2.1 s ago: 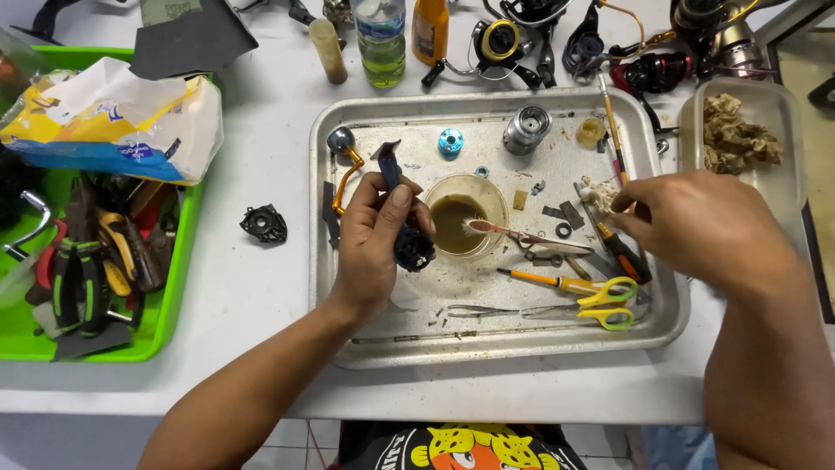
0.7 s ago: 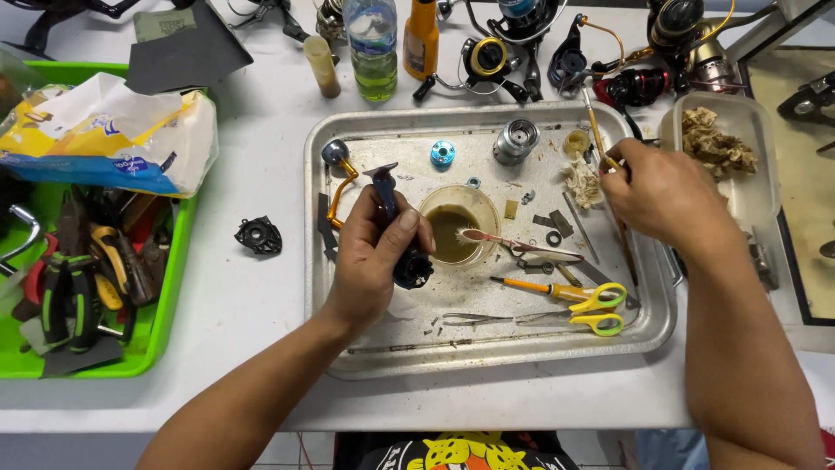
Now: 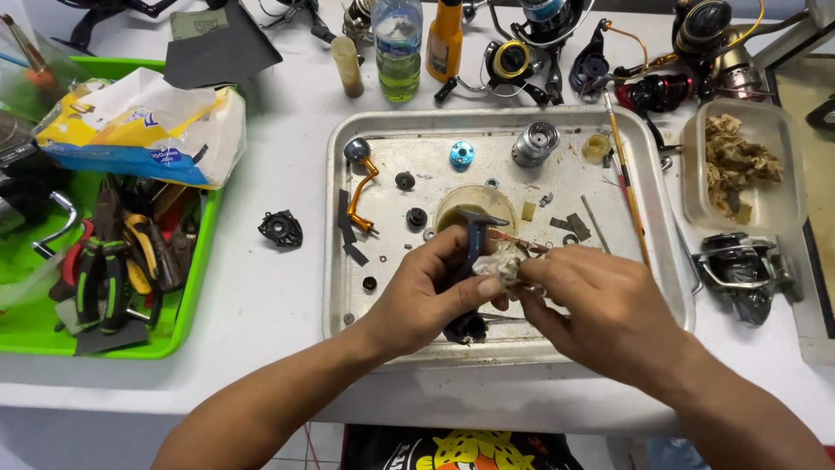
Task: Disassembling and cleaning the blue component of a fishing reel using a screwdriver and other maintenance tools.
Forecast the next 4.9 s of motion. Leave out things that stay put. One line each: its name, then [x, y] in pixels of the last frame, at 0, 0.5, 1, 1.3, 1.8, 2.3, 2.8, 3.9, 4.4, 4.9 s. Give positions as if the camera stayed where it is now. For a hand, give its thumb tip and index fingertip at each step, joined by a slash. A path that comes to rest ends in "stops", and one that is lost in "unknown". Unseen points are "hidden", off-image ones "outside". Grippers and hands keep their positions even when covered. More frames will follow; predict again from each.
dark blue fishing reel body: [471, 281] [475, 285] [450, 266] [451, 262] [457, 270] [457, 274] [456, 270] [457, 272] [461, 274] [450, 266]
crumpled stained tissue: [500, 266] [504, 290] [493, 263] [495, 256] [499, 259] [498, 262] [494, 256] [496, 256] [499, 258] [492, 250]
orange and black screwdriver: hidden hidden hidden [541, 329] [544, 342] [531, 340] [530, 342] [536, 351] [531, 353] [569, 342]
left hand: [497, 285]/[508, 252] [505, 300]/[492, 293] [475, 260]/[488, 230] [475, 255]/[488, 228] [484, 266]/[491, 237] [485, 271]/[483, 263] [477, 263]/[483, 245] [479, 265]/[474, 260] [484, 269]/[484, 258] [471, 253]/[482, 231]
right hand: [517, 292]/[525, 275] [533, 292]/[531, 282] [546, 296]/[518, 272] [536, 343]/[519, 322] [533, 363]/[531, 336] [517, 359]/[517, 336] [510, 365]/[507, 336] [510, 363]/[509, 341] [507, 358]/[509, 342] [540, 353]/[541, 327]

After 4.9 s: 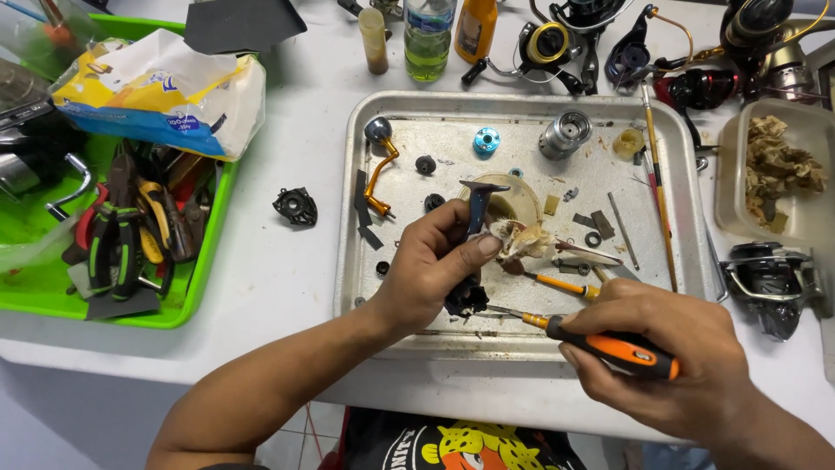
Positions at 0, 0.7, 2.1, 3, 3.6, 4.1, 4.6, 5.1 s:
crumpled stained tissue: [522, 242] [529, 250] [522, 250] [517, 268] [513, 270] [512, 260] [516, 267] [513, 268]
orange and black screwdriver: [598, 343] [566, 347] [564, 350] [624, 279] [646, 295] [568, 333] [561, 332] [553, 325]
left hand: [496, 243]/[507, 220] [500, 253]/[515, 224] [493, 243]/[511, 220] [493, 251]/[496, 240] [494, 250]/[507, 226] [497, 242]/[508, 219] [505, 260]/[497, 256] [503, 258]/[501, 255]
right hand: [562, 351]/[565, 324] [533, 357]/[532, 334] [529, 357]/[532, 328] [609, 285]/[610, 259] [622, 297]/[621, 275] [544, 349]/[539, 321] [538, 348]/[533, 323] [532, 337]/[525, 322]

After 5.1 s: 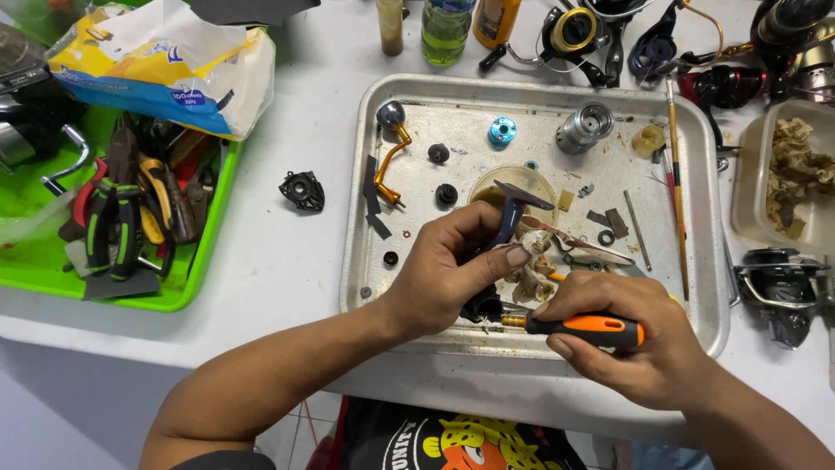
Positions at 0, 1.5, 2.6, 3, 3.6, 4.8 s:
crumpled stained tissue: [532, 265] [527, 253] [525, 247] [529, 261] [532, 249] [533, 265]
orange and black screwdriver: [571, 326] [568, 331] [583, 347] [578, 347] [560, 355] [575, 354]
left hand: [523, 255]/[520, 251] [519, 248]/[504, 250] [514, 243]/[518, 222] [523, 255]/[510, 254] [522, 250]/[497, 255] [526, 262]/[513, 259]
right hand: [549, 338]/[542, 321] [546, 343]/[537, 317] [556, 355]/[553, 325] [547, 355]/[545, 331] [532, 350]/[536, 332] [539, 359]/[539, 336]

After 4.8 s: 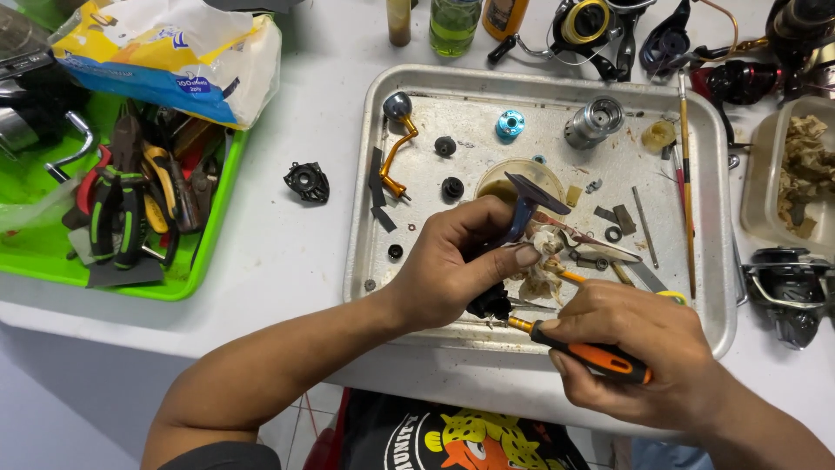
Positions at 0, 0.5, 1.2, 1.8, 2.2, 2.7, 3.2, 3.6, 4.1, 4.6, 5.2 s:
dark blue fishing reel body: [505, 251] [508, 245] [507, 253] [503, 244] [492, 234] [499, 238] [411, 148] [478, 216] [500, 288] [501, 312] [503, 280]
crumpled stained tissue: [540, 260] [537, 249] [542, 262] [540, 251] [529, 248] [537, 248] [451, 134] [513, 222] [539, 302] [528, 345] [533, 301]
orange and black screwdriver: [582, 350] [565, 354] [584, 356] [590, 309] [596, 319] [574, 320] [593, 265] [597, 298] [595, 352] [575, 379] [557, 368]
left hand: [534, 256]/[520, 253] [533, 246]/[523, 249] [537, 255]/[525, 253] [532, 246]/[529, 241] [519, 228]/[530, 209] [527, 238]/[526, 230] [424, 127]/[424, 116] [499, 202]/[508, 185] [529, 290]/[539, 285] [526, 326]/[547, 321] [528, 285]/[552, 278]
right hand: [544, 355]/[545, 331] [536, 352]/[542, 331] [548, 359]/[547, 333] [563, 299]/[568, 291] [568, 332]/[567, 305] [546, 330]/[543, 307] [569, 278]/[577, 247] [575, 315]/[578, 286] [576, 367]/[565, 338] [550, 393]/[542, 363] [525, 379]/[530, 349]

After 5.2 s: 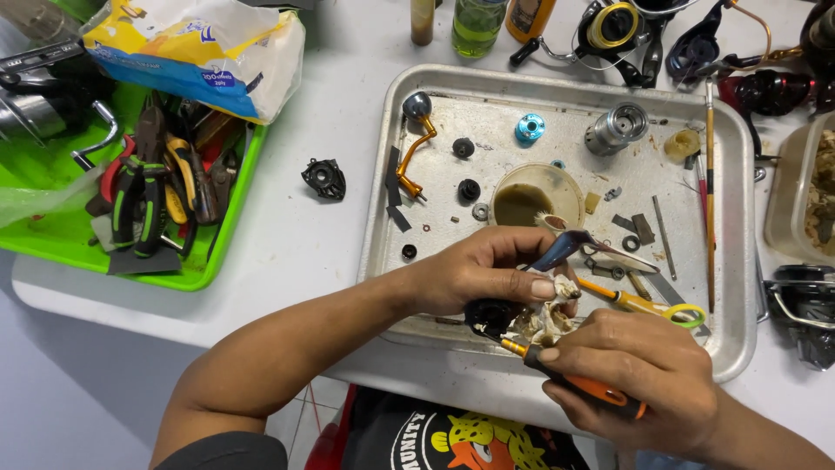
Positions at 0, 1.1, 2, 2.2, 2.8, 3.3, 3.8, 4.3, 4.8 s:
dark blue fishing reel body: [522, 286] [516, 257] [521, 257] [520, 261] [505, 236] [524, 247] [449, 164] [351, 74] [314, 60]
crumpled stained tissue: [552, 308] [550, 266] [555, 269] [554, 274] [542, 250] [552, 265] [481, 172] [395, 87] [356, 67]
orange and black screwdriver: [574, 377] [578, 359] [590, 358] [590, 357] [606, 314] [652, 283] [719, 208] [682, 224] [684, 231]
left hand: [548, 292]/[572, 286] [542, 252]/[551, 241] [548, 258]/[554, 246] [549, 264]/[554, 250] [531, 232]/[540, 217] [547, 253]/[541, 246] [472, 155]/[465, 152] [370, 52]/[360, 57] [328, 41]/[326, 40]
right hand: [540, 387]/[548, 356] [547, 369]/[548, 337] [560, 362]/[560, 335] [560, 364]/[556, 335] [597, 326]/[578, 304] [635, 285]/[630, 263] [704, 207]/[699, 188] [679, 241]/[680, 190] [460, 179]/[448, 156]

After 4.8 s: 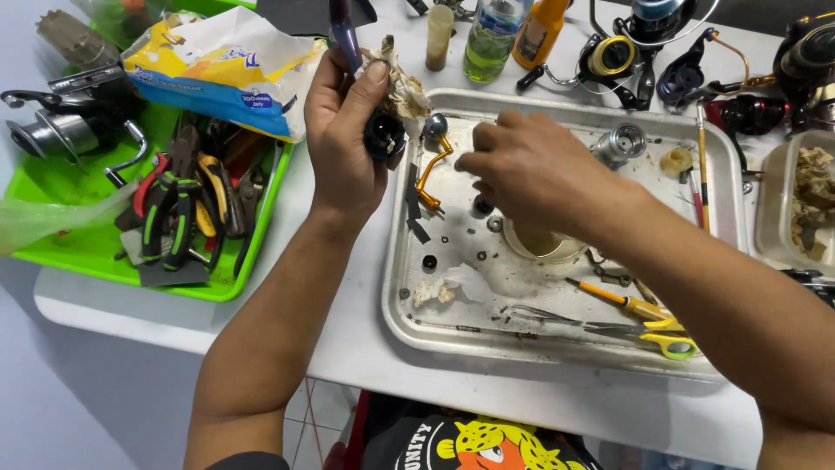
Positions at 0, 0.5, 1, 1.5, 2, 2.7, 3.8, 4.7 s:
dark blue fishing reel body: [365, 85] [391, 99] [453, 126] [435, 122] [432, 123] [434, 126] [512, 192] [521, 190]
crumpled stained tissue: [402, 91] [426, 106] [481, 137] [461, 133] [456, 134] [461, 134] [544, 207] [550, 203]
flat gray metal file: [676, 297] [676, 297] [676, 297] [676, 297] [668, 300] [691, 303] [572, 258] [562, 249]
left hand: [380, 68]/[377, 68] [405, 85]/[399, 88] [470, 117]/[466, 114] [451, 113]/[444, 110] [448, 114]/[439, 112] [451, 117]/[447, 110] [534, 189]/[534, 181] [544, 187]/[548, 178]
right hand: [481, 194]/[469, 172] [644, 122]/[643, 104] [756, 216]/[771, 232] [707, 301]/[705, 294] [699, 325]/[684, 307] [698, 328]/[698, 323] [595, 257]/[593, 253] [591, 244]/[583, 240]

